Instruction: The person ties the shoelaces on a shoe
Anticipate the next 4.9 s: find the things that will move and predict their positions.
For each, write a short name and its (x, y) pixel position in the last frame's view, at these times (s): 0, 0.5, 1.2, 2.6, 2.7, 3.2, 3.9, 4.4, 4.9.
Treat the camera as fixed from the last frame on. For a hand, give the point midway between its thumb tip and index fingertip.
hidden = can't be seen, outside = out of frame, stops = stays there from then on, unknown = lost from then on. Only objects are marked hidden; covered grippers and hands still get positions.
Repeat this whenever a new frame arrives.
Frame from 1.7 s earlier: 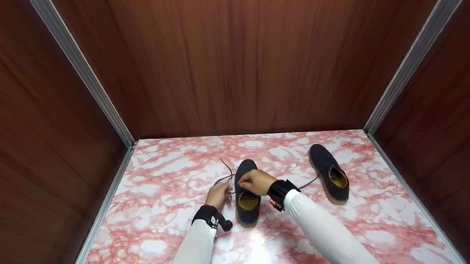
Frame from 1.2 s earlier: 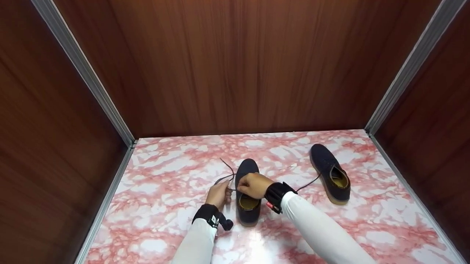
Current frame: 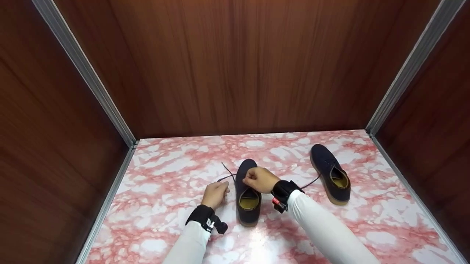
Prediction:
dark shoelace: (236, 180) (236, 180) (235, 181) (236, 183) (236, 183) (246, 186) stops
left hand: (232, 185) (221, 175) (225, 183) (225, 170) (225, 170) (242, 184) (238, 181) (244, 175) (245, 178)

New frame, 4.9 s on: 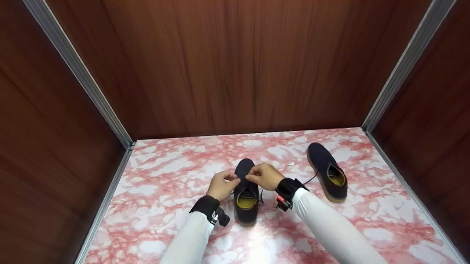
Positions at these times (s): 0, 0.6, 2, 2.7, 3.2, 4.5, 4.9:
dark shoelace: (245, 183) (244, 187) (247, 185) (249, 185) (253, 188) (259, 179) (257, 183)
left hand: (242, 177) (240, 178) (232, 182) (244, 173) (248, 176) (246, 180) (245, 181)
right hand: (252, 177) (254, 191) (264, 185) (269, 190) (270, 198) (274, 161) (267, 171)

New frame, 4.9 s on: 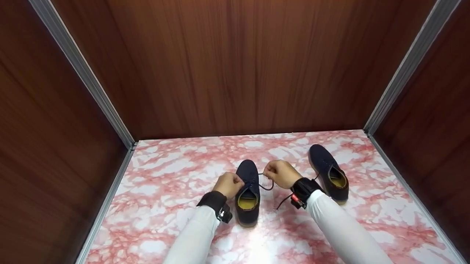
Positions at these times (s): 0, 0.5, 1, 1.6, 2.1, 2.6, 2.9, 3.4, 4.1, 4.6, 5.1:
dark shoelace: (258, 184) (253, 186) (251, 185) stops
right hand: (269, 172) (264, 181) (262, 181) (257, 181) (256, 181) (256, 182) (255, 182) (256, 182) (258, 180) stops

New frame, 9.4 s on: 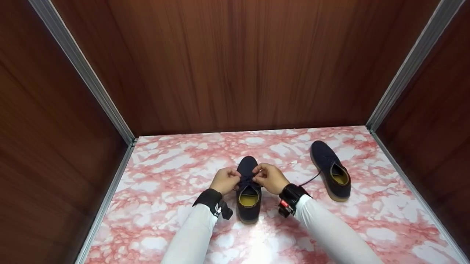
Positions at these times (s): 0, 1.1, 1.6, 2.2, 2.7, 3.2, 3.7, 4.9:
left hand: (243, 175) (241, 176) (246, 186) (241, 181) (239, 182) (242, 172) (246, 174) (231, 174)
right hand: (257, 174) (260, 182) (261, 180) (266, 176) (273, 177) (267, 176) stops

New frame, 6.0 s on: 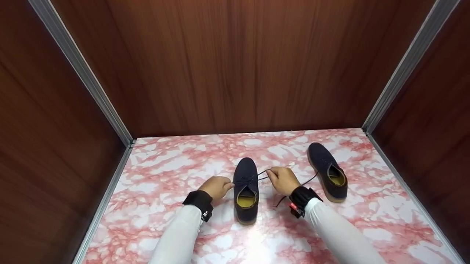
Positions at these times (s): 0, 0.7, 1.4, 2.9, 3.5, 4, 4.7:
navy suede shoe: (246, 190) (246, 190) (246, 190) (212, 169) (174, 163) stops
navy suede shoe: (328, 172) (328, 172) (328, 172) (325, 168) (326, 169) (316, 170) (273, 178)
dark shoelace: (248, 181) (247, 181) (248, 182) (213, 162) (173, 155) stops
left hand: (233, 185) (235, 180) (252, 200) (221, 181) (180, 172) (181, 171) (250, 198)
right hand: (274, 173) (272, 174) (269, 185) (330, 179) (334, 183) (324, 185) (284, 191)

